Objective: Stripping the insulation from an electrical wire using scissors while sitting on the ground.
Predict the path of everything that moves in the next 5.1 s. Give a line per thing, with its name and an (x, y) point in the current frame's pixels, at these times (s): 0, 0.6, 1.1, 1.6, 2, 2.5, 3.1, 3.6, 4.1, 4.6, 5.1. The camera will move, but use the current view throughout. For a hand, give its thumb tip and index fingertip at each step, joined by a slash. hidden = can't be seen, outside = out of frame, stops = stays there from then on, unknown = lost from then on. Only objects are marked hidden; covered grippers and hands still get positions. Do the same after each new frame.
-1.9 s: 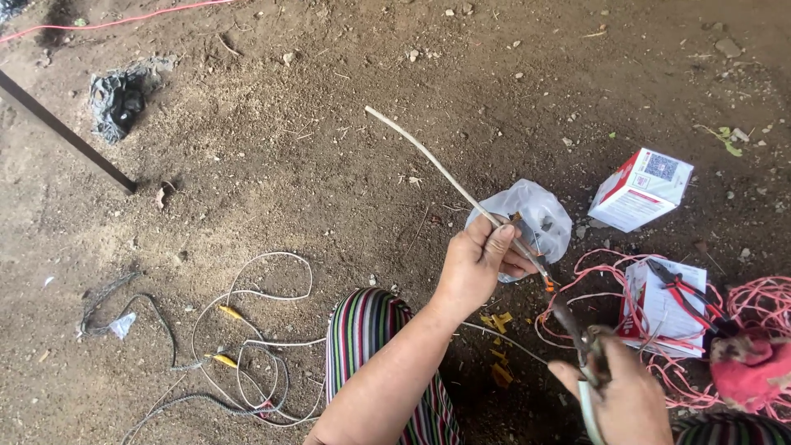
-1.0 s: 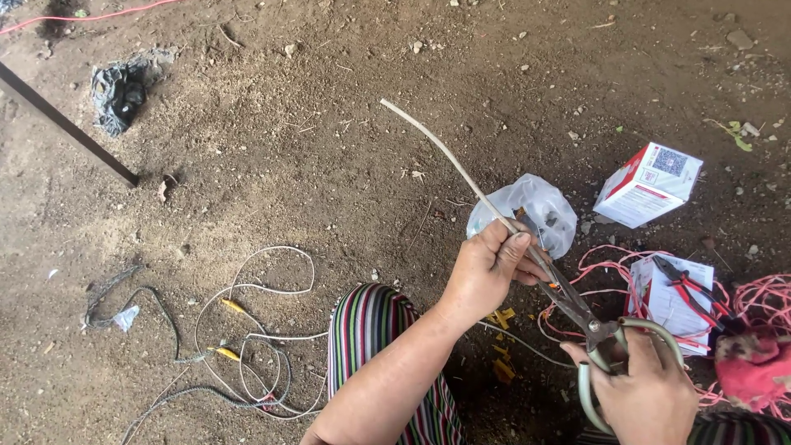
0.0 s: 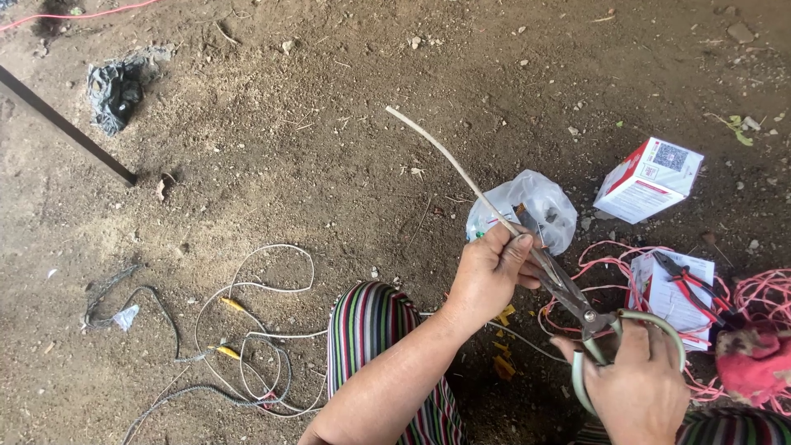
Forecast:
large metal scissors with pale green handles: (591, 321) (582, 322) (580, 322) (581, 323) (581, 326) (577, 327) (576, 327) (577, 329) (577, 329) (581, 355) (570, 357)
short piece of white electrical wire: (477, 192) (478, 191) (477, 192) (476, 195) (474, 198) (476, 185) (481, 187) (475, 201) (476, 197) (454, 176) (454, 173)
left hand: (525, 244)/(534, 247) (525, 244)/(531, 249) (525, 245)/(528, 250) (523, 243)/(529, 247) (518, 242)/(526, 248) (522, 245)/(527, 253) (528, 251)/(525, 258) (517, 244)/(527, 251) (519, 242)/(524, 249) (495, 223)/(505, 225) (499, 223)/(508, 227)
right hand: (562, 341)/(628, 332) (534, 366)/(614, 332) (540, 360)/(614, 335) (546, 352)/(618, 333) (543, 356)/(619, 334) (532, 371)/(606, 340) (536, 364)/(606, 337) (536, 363)/(615, 341) (545, 362)/(599, 336) (598, 376)/(552, 390) (606, 388)/(543, 389)

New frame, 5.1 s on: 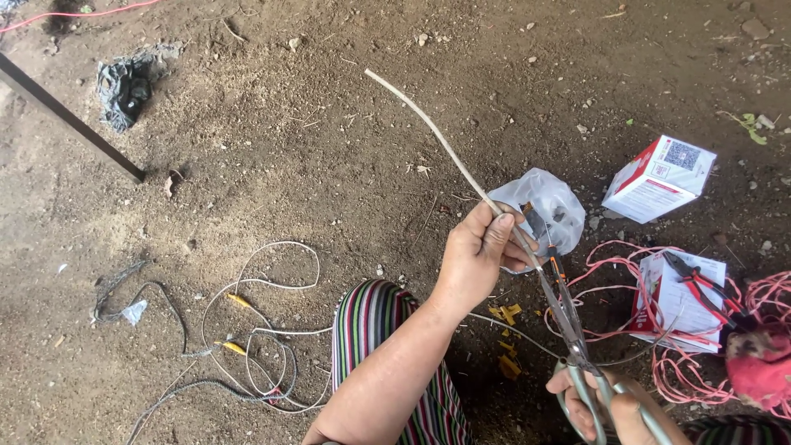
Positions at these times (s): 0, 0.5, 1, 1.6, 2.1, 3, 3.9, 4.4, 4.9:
large metal scissors with pale green handles: (578, 354) (576, 353) (575, 358) (574, 358) (568, 357) (561, 359) (566, 357) (696, 312) (700, 305)
short piece of white electrical wire: (462, 167) (465, 164) (479, 155) (480, 155) (518, 157) (486, 156) (555, 184) (506, 217) (527, 240)
left hand: (507, 218)/(517, 222) (513, 224)/(517, 227) (521, 229)/(521, 236) (516, 228)/(521, 236) (524, 242)/(522, 238) (514, 232)/(516, 235) (525, 235)/(518, 246) (548, 255)/(555, 256) (576, 283)/(577, 277)
right hand: (615, 385)/(550, 386) (618, 388)/(547, 383) (577, 385)/(557, 390) (575, 383)/(557, 391) (572, 389)/(557, 391) (564, 377)/(547, 393) (559, 379)/(555, 392) (627, 334)/(645, 302) (625, 331)/(641, 301)

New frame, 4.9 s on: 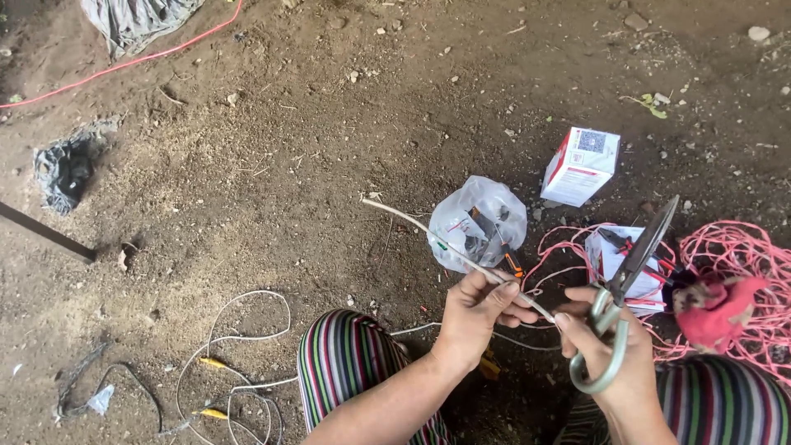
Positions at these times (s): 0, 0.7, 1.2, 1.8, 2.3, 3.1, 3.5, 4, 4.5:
large metal scissors with pale green handles: (615, 289) (580, 305) (610, 301) (535, 334) (525, 337) (553, 324) stops
short piece of white electrical wire: (463, 257) (523, 316) (475, 319) (463, 304) (460, 304) (470, 296) (450, 294) stops
left hand: (511, 289)/(512, 283) (527, 316)/(534, 301) (509, 286)/(522, 273) (491, 270)/(499, 264) (482, 267)/(488, 262) (495, 273)/(498, 269) (487, 270)/(485, 269) (495, 285)/(494, 277) (496, 281)/(491, 270)
right hand: (561, 325)/(570, 295) (560, 335)/(564, 303) (589, 317)/(572, 332) (527, 351)/(524, 398) (543, 326)/(506, 343) (556, 347)/(519, 351) (537, 390)/(542, 340) (545, 361)/(546, 347) (545, 351)/(545, 354)

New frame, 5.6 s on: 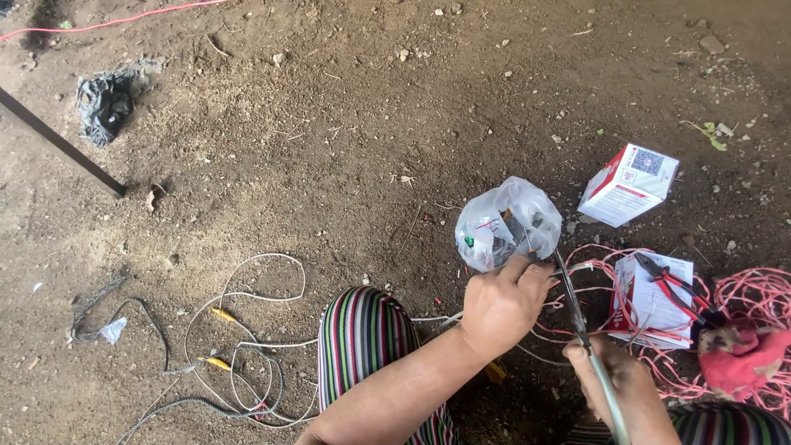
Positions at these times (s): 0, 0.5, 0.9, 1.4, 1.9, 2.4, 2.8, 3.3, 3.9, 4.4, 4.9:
left hand: (546, 275)/(540, 260) (551, 282)/(549, 272) (551, 286)/(551, 279) (545, 284)/(544, 277) (546, 284)/(544, 275) (544, 279)/(537, 282) (548, 290)/(550, 290) (549, 283)/(550, 291) (543, 274)/(546, 267) (554, 284)/(561, 280) (545, 276)/(553, 291)
right hand: (574, 347)/(574, 370) (556, 373)/(581, 340) (571, 361)/(573, 360) (571, 378)/(568, 352) (551, 387)/(566, 348) (573, 345)/(575, 371) (567, 345)/(580, 371) (573, 342)/(579, 372) stops

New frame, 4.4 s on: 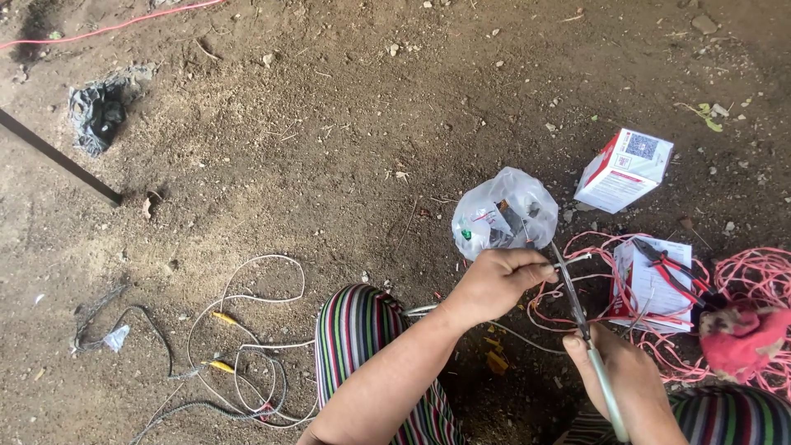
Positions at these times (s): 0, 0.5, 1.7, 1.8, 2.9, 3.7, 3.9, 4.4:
short piece of white electrical wire: (494, 287) (490, 286) (485, 320) (486, 320) (495, 303) (495, 307) (497, 307) (489, 303)
left hand: (547, 274)/(554, 270) (538, 266)/(547, 281) (539, 272)/(545, 286) (537, 269)/(545, 284) (545, 284)/(548, 282) (539, 282)/(539, 274) (541, 281)/(540, 274) (543, 283)/(545, 283)
right hand: (573, 331)/(582, 360) (569, 332)/(581, 359) (570, 344)/(583, 346) (568, 342)/(586, 352) (568, 369)/(551, 340) (571, 349)/(555, 343) (573, 346)/(558, 347) (551, 346)/(566, 347)

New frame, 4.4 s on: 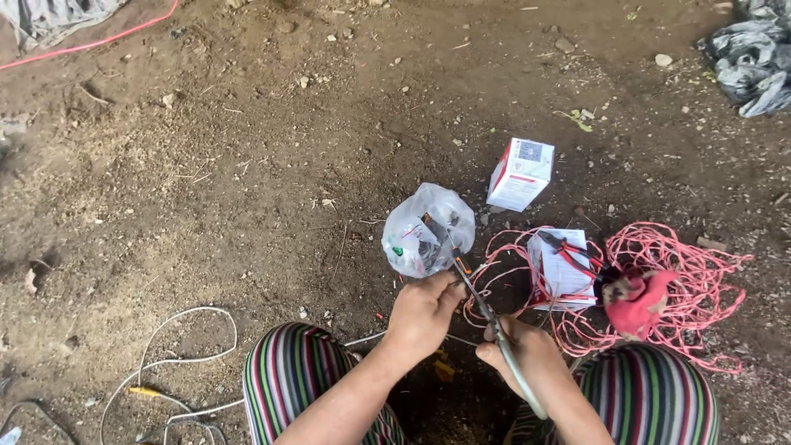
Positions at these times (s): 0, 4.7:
large metal scissors with pale green handles: (497, 331) (511, 303)
short piece of white electrical wire: (414, 319) (430, 324)
left hand: (458, 291)/(460, 291) (458, 272)/(466, 282)
right hand: (476, 349)/(492, 347) (498, 323)/(514, 323)

